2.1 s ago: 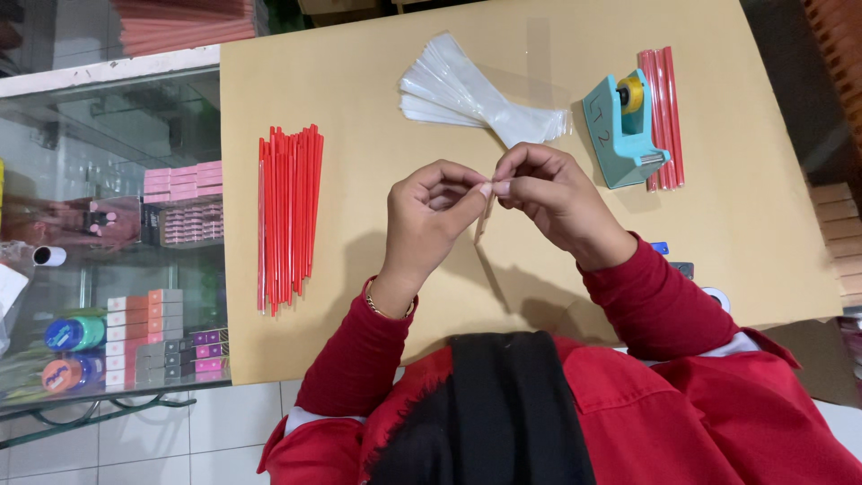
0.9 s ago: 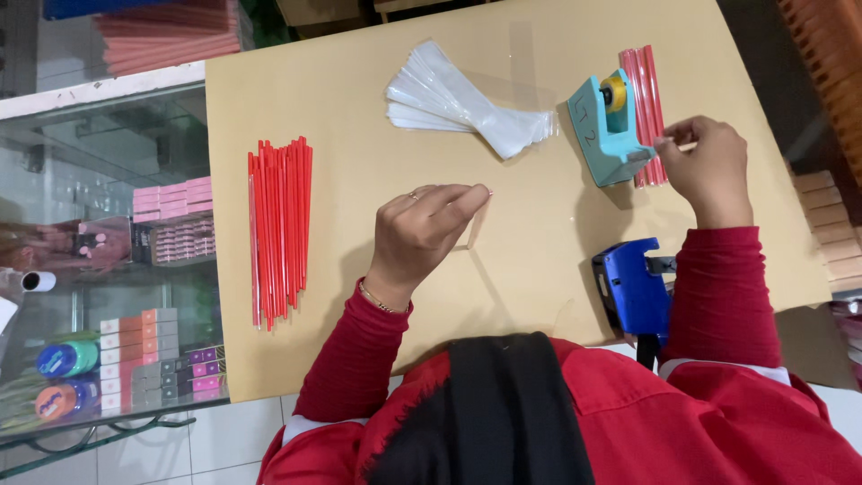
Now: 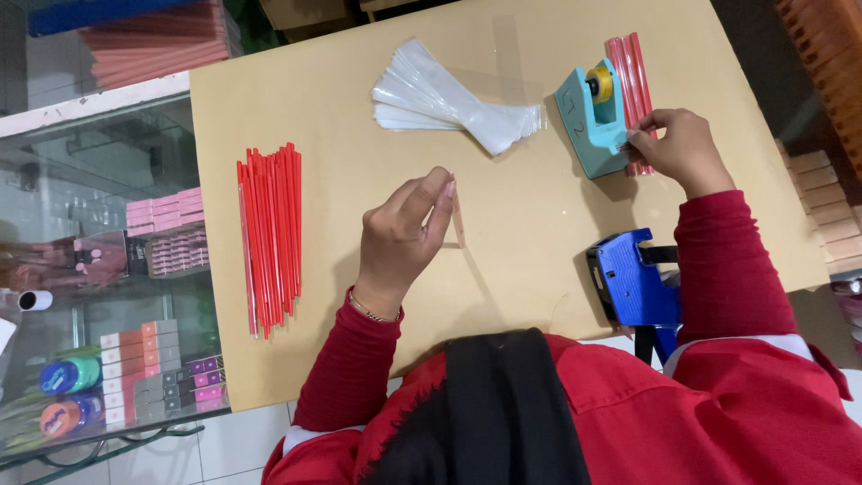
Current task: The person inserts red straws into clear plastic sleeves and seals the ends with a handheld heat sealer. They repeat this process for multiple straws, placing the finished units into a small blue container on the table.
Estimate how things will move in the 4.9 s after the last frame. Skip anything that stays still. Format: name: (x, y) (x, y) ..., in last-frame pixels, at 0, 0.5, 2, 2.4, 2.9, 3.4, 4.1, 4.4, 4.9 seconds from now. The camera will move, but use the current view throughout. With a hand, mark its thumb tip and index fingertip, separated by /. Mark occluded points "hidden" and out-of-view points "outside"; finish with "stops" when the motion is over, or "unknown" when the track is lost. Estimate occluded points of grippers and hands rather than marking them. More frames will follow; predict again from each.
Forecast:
red straws wrapped in clear sleeve: (457, 213) (458, 214) (476, 209) (480, 213) stops
left hand: (443, 187)/(446, 179) (441, 185)/(446, 177) (473, 210)/(479, 201) (478, 212)/(488, 212) (485, 212)/(478, 219) (484, 222)/(463, 229) (483, 216)/(485, 206) stops
right hand: (627, 132)/(630, 139) (635, 147)/(628, 160) (487, 188)/(480, 167) (494, 195)/(484, 182) (498, 197)/(492, 183) (497, 208)/(497, 195) (503, 210)/(489, 189) (501, 206)/(487, 184) (498, 218)/(494, 189)

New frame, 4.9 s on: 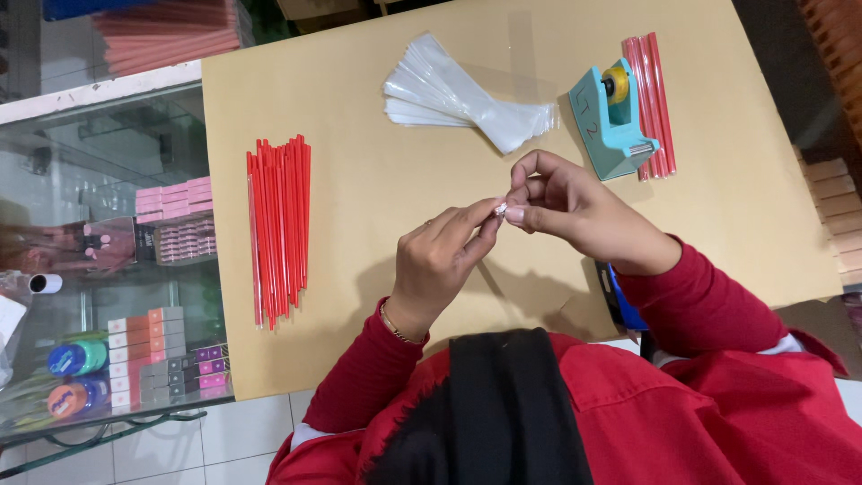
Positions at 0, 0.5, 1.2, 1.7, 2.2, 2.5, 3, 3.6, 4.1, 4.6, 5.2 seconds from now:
red straws wrapped in clear sleeve: (496, 216) (483, 220) (476, 223) (467, 213) (466, 201) (467, 208) (462, 212) (466, 214) (448, 198) (446, 198) (464, 201)
left hand: (490, 215)/(500, 206) (498, 223)/(487, 199) (473, 204)/(474, 214) (453, 195)/(451, 169) (467, 200)/(461, 179) (475, 199)/(466, 179) (464, 190)/(474, 193) (471, 197)/(477, 183) (456, 198)/(450, 170) (406, 166)/(422, 162) (450, 185)/(438, 167)
right hand: (511, 219)/(507, 189) (492, 200)/(487, 188) (479, 199)/(475, 196) (465, 196)/(470, 178) (464, 191)/(468, 185) (467, 191)/(469, 186) (457, 206)/(466, 199) (463, 207)/(467, 207) (463, 219)/(464, 223) (494, 244)/(492, 242) (512, 235)/(503, 238)

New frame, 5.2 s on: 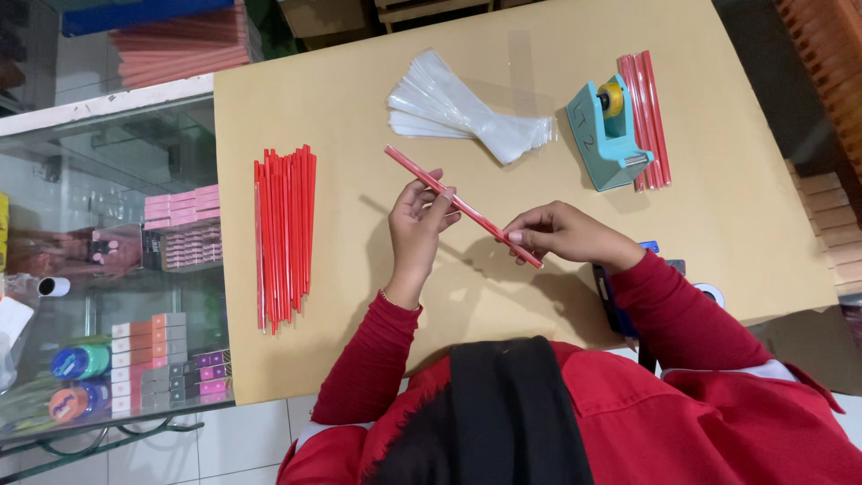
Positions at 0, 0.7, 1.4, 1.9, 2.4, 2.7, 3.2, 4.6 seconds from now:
red straws wrapped in clear sleeve: (463, 207) (485, 199) (652, 123) (643, 121) stops
clear plastic sleeve: (523, 81) (523, 81) (523, 81) (523, 81) (547, 84) (516, 125) (494, 145) (495, 144)
left hand: (449, 192)/(438, 174) (426, 181)/(432, 169) (437, 230)/(433, 209) (436, 230)/(431, 208) (433, 229)/(428, 210) (430, 228)/(426, 205) (324, 233)/(307, 221) (333, 230)/(332, 218)
right hand: (510, 240)/(501, 244) (534, 239)/(521, 222) (661, 155)/(661, 148) (550, 145)/(544, 134) (566, 133)/(561, 128) (484, 175)/(481, 167) (455, 203)/(457, 194) (455, 202)/(456, 194)

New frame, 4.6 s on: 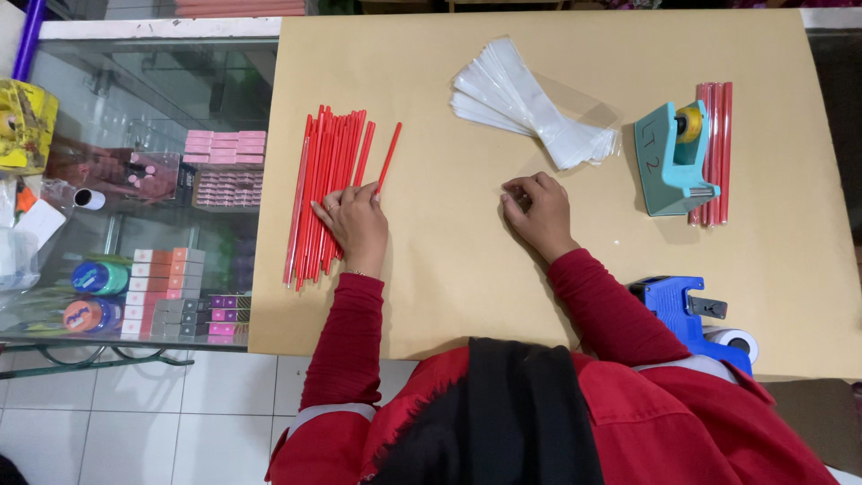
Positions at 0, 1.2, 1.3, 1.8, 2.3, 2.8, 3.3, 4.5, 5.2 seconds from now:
clear plastic sleeve: (566, 145) (563, 144) (561, 140) (559, 146) (565, 148) (567, 147) (564, 148) (570, 167) (573, 164)
red straw: (382, 175) (455, 202) (450, 203) (494, 231) (478, 229) stops
red straw: (358, 175) (358, 175) (358, 175) (358, 175) (358, 175) (380, 176) (391, 163) (463, 225) (466, 228)
left hand: (375, 200)/(377, 188) (421, 215)/(429, 210) (417, 213)/(424, 210) (468, 227)/(464, 221) (368, 188)/(360, 183) (379, 180)/(371, 173) (384, 178)/(398, 168) (493, 237)/(490, 228) (532, 206)/(526, 170)
right hand: (504, 197)/(507, 188) (520, 196)/(517, 177) (529, 190)/(524, 182) (518, 194)/(518, 185) (518, 193)/(520, 184) (519, 192)/(523, 183) (521, 192)/(522, 184) (525, 217)/(528, 205) (514, 245)/(523, 231)

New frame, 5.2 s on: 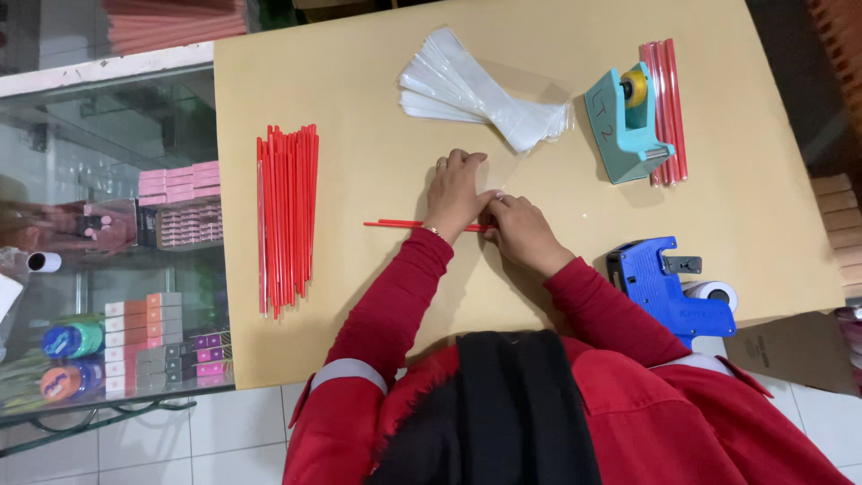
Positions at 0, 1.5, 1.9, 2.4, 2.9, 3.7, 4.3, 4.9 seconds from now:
clear plastic sleeve: (525, 145) (374, 166) (418, 158) (455, 179) (434, 180) (367, 157) (371, 167) (374, 161)
red straw: (448, 225) (440, 204) (450, 200) (465, 203) (448, 203) (468, 210) (472, 202) (465, 205)
red straw: (434, 226) (438, 207) (446, 203) (461, 203) (444, 205) (464, 213) stops
left hand: (494, 194)/(482, 159) (390, 173)/(377, 156) (450, 183)/(445, 164) (470, 190)/(468, 183) (449, 188)/(443, 174) (388, 164)/(367, 150) (400, 170)/(359, 146) (403, 172)/(362, 147)
right hand: (484, 235)/(490, 220) (491, 255)/(492, 240) (462, 235)/(463, 221) (453, 243)/(450, 231) (456, 245)/(450, 232) (496, 259)/(489, 246) (496, 252)/(488, 240) (494, 251)/(487, 240)

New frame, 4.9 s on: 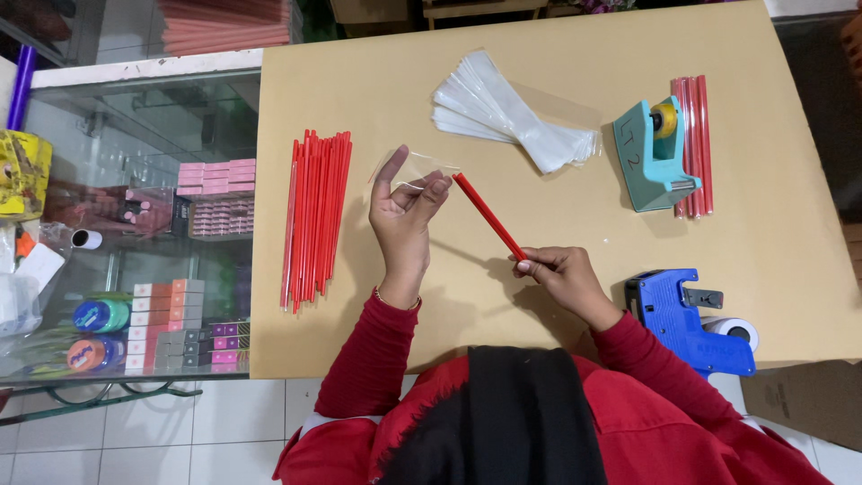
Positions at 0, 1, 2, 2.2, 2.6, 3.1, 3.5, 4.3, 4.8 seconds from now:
clear plastic sleeve: (412, 167) (442, 136) (436, 159) (427, 168) (435, 170) (468, 203) (485, 234) (495, 222) (506, 203)
red straw: (493, 218) (484, 210) (429, 171) (422, 177) (427, 178) (467, 203) (485, 234) (495, 221) (502, 205)
red straw: (490, 221) (480, 212) (428, 175) (420, 180) (425, 182) (467, 205) (484, 238) (495, 224) (504, 208)
left hand: (440, 180)/(402, 153) (487, 202)/(483, 196) (467, 192)/(463, 186) (463, 194)/(460, 187) (477, 199)/(474, 192) (424, 203)/(412, 188) (425, 246)/(428, 240) (461, 233)/(460, 230) (472, 230)/(473, 220)
right hand: (518, 265)/(511, 254) (509, 256)/(498, 244) (509, 230)/(512, 219) (514, 227)/(516, 216) (524, 222)/(522, 213) (544, 210)/(544, 199) (549, 231)/(547, 230) (532, 212)/(543, 208) (566, 166)/(576, 145)

